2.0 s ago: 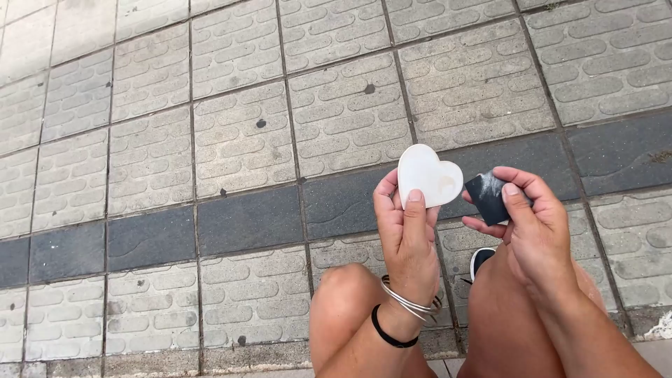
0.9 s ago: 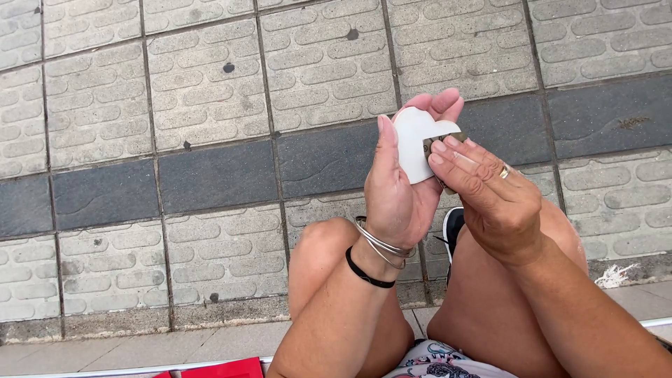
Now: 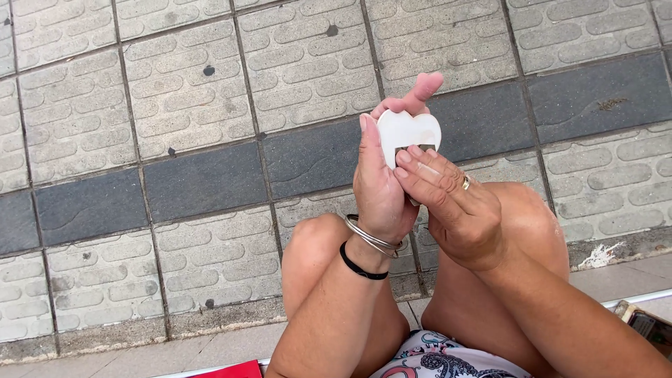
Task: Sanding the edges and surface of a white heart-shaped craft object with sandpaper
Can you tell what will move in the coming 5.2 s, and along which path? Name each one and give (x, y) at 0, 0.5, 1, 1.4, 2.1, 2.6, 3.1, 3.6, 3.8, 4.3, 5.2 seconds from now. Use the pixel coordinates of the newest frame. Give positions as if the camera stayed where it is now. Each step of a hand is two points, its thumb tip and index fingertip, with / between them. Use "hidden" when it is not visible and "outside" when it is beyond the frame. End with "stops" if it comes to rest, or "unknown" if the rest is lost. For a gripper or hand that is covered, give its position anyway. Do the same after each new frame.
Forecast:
white heart-shaped craft piece: (406, 139) (411, 147) (406, 146) (411, 148) (419, 151) (413, 144) (409, 147) (406, 147) (404, 142) (404, 143) (413, 140)
folded dark sandpaper piece: (414, 156) (437, 132) (424, 159) (434, 138) (429, 151) (425, 161) (422, 138) (430, 148) (412, 166) (417, 164) (422, 156)
left hand: (363, 117)/(407, 111) (366, 124)/(409, 116) (360, 122)/(397, 122) (372, 123)/(407, 123) (375, 125)/(413, 124) (368, 122)/(404, 126) (369, 122)/(406, 127) (360, 122)/(396, 122) (356, 117)/(395, 118) (357, 120)/(395, 122) (366, 120)/(402, 127)
right hand: (427, 190)/(399, 174) (453, 157)/(427, 143) (440, 187)/(414, 172) (453, 155)/(430, 145) (450, 150)/(430, 135) (442, 191)/(412, 174) (428, 173)/(410, 153) (448, 171)/(424, 162) (427, 194)/(402, 182) (430, 195)/(408, 180) (432, 177)/(412, 160)

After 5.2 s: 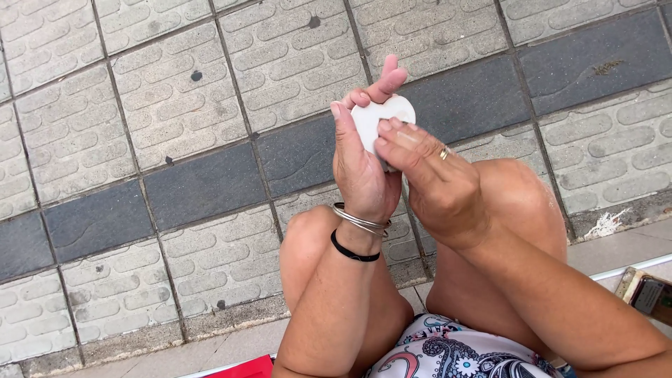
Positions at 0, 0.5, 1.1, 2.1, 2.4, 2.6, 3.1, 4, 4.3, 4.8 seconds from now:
white heart-shaped craft piece: (379, 122) (387, 133) (390, 137) (380, 128) (383, 128) (382, 135) (387, 133) (385, 130) (389, 133) (394, 127)
folded dark sandpaper piece: (388, 136) (400, 136) (414, 135) (388, 147) (389, 145) (394, 142) (406, 135) (404, 139) (406, 141) (396, 143)
left hand: (329, 107)/(367, 110) (343, 106)/(376, 113) (349, 106)/(379, 116) (336, 103)/(367, 113) (338, 104)/(367, 114) (342, 104)/(368, 116) (344, 103)/(370, 114) (344, 99)/(368, 111) (347, 101)/(371, 114) (350, 99)/(372, 113)
right hand: (400, 157)/(380, 142) (427, 127)/(406, 119) (425, 123)/(407, 115) (400, 176)/(377, 164) (401, 174)/(377, 161) (414, 139)/(391, 127) (423, 156)/(400, 148) (424, 158)/(399, 151) (427, 168)/(400, 157) (407, 170)/(381, 160)

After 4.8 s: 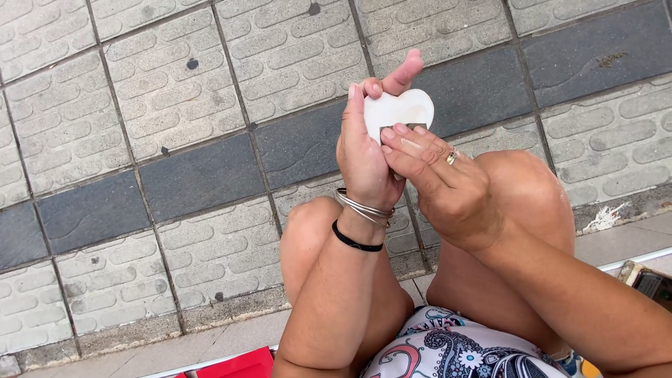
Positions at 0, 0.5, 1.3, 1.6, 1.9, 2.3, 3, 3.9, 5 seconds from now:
white heart-shaped craft piece: (397, 117) (392, 127) (391, 122) (394, 122) (398, 123) (397, 127) (399, 137) stops
folded dark sandpaper piece: (399, 132) (417, 106) (404, 138) (407, 142) (404, 149) (403, 158) hidden (412, 158) (409, 165)
left hand: (352, 86)/(375, 101) (350, 91)/(376, 105) (344, 88)/(368, 103) (350, 86)/(373, 102) (355, 89)/(374, 105) (356, 90)/(372, 106) (358, 95)/(372, 126) (345, 108)/(365, 136) (346, 104)/(367, 136)
right hand: (410, 160)/(384, 151) (434, 127)/(412, 117) (421, 164)/(395, 155) (425, 165)/(400, 160) (430, 166)/(404, 158) (424, 185)/(398, 177) (443, 164)/(415, 161) (431, 177)/(411, 175) (427, 189)/(407, 180)

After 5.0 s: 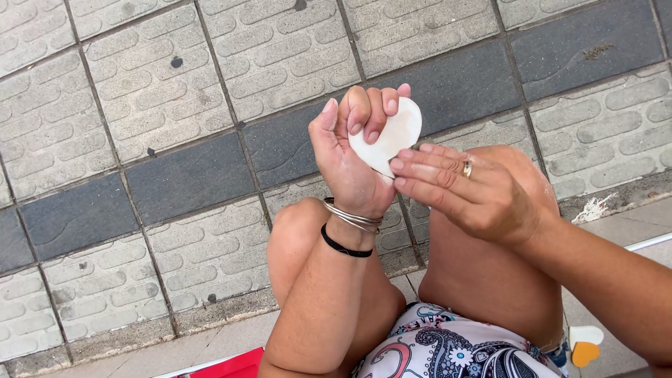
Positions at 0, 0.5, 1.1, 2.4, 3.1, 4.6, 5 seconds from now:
white heart-shaped craft piece: (387, 136) (387, 140) (396, 144) (456, 55) (446, 70) (374, 97) (363, 116)
folded dark sandpaper piece: (399, 164) (406, 149) (521, 82) (484, 108) (473, 117) (404, 126) (381, 166)
left hand: (332, 102)/(355, 134) (336, 101)/(356, 135) (343, 90)/(357, 131) (442, 79)/(448, 70) (453, 80)/(444, 71) (349, 76)/(376, 44) (297, 85)/(373, 91)
right hand: (418, 188)/(397, 179) (423, 176)/(398, 170) (540, 66)/(537, 43) (514, 73)/(496, 92) (498, 90)/(484, 109) (419, 127)/(401, 125) (397, 170)/(374, 161)

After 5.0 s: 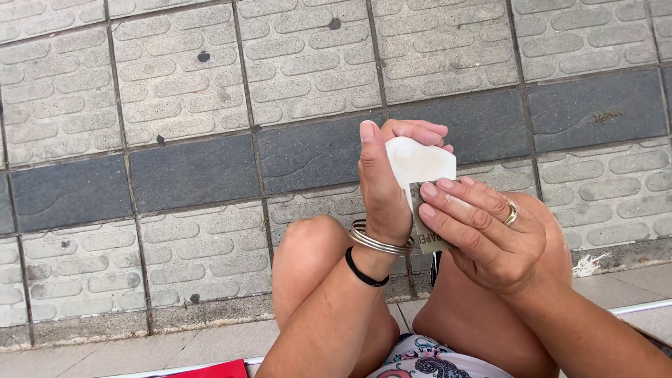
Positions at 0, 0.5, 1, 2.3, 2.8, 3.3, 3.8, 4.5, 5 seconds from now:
folded dark sandpaper piece: (430, 218) (425, 201) (417, 195) (425, 182) (431, 204) (425, 195) (440, 185) (445, 178) (429, 213)
left hand: (362, 127)/(433, 145) (375, 117)/(464, 91) (399, 122)/(457, 101) (401, 139)/(440, 134) (402, 139)/(438, 136) (392, 134)/(429, 132) (398, 141)/(437, 137) (397, 139)/(439, 133) (392, 139)/(433, 134)
right hand: (447, 226)/(423, 211) (447, 238)/(412, 221) (433, 225)/(413, 208) (445, 214)/(425, 198) (458, 231)/(431, 221) (434, 238)/(408, 221) (463, 212)/(439, 197) (463, 209)/(442, 196) (443, 258)/(414, 240)

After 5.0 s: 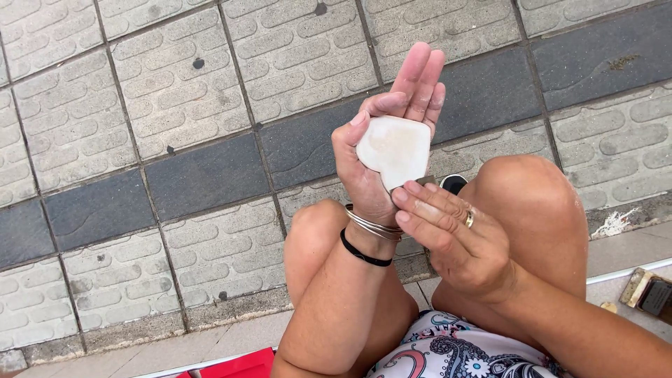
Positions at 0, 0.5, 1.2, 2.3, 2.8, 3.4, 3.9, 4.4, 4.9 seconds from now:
folded dark sandpaper piece: (412, 188) (421, 156) (406, 161) (407, 192) (415, 153) (431, 156) (412, 185) (423, 146) (408, 188)
left hand: (364, 118)/(400, 107) (369, 119)/(405, 105) (366, 117)/(400, 103) (360, 120)/(394, 110) (373, 117)/(409, 107) (374, 121)/(413, 107) (368, 120)/(403, 105) (377, 123)/(421, 104) (371, 119)/(408, 102)
right hand: (429, 232)/(400, 217) (441, 184)/(421, 176) (424, 195)/(399, 183) (432, 230)/(403, 216) (442, 187)/(413, 176) (452, 181)/(431, 176) (424, 232)/(396, 214) (445, 174)/(422, 166) (426, 229)/(398, 218)

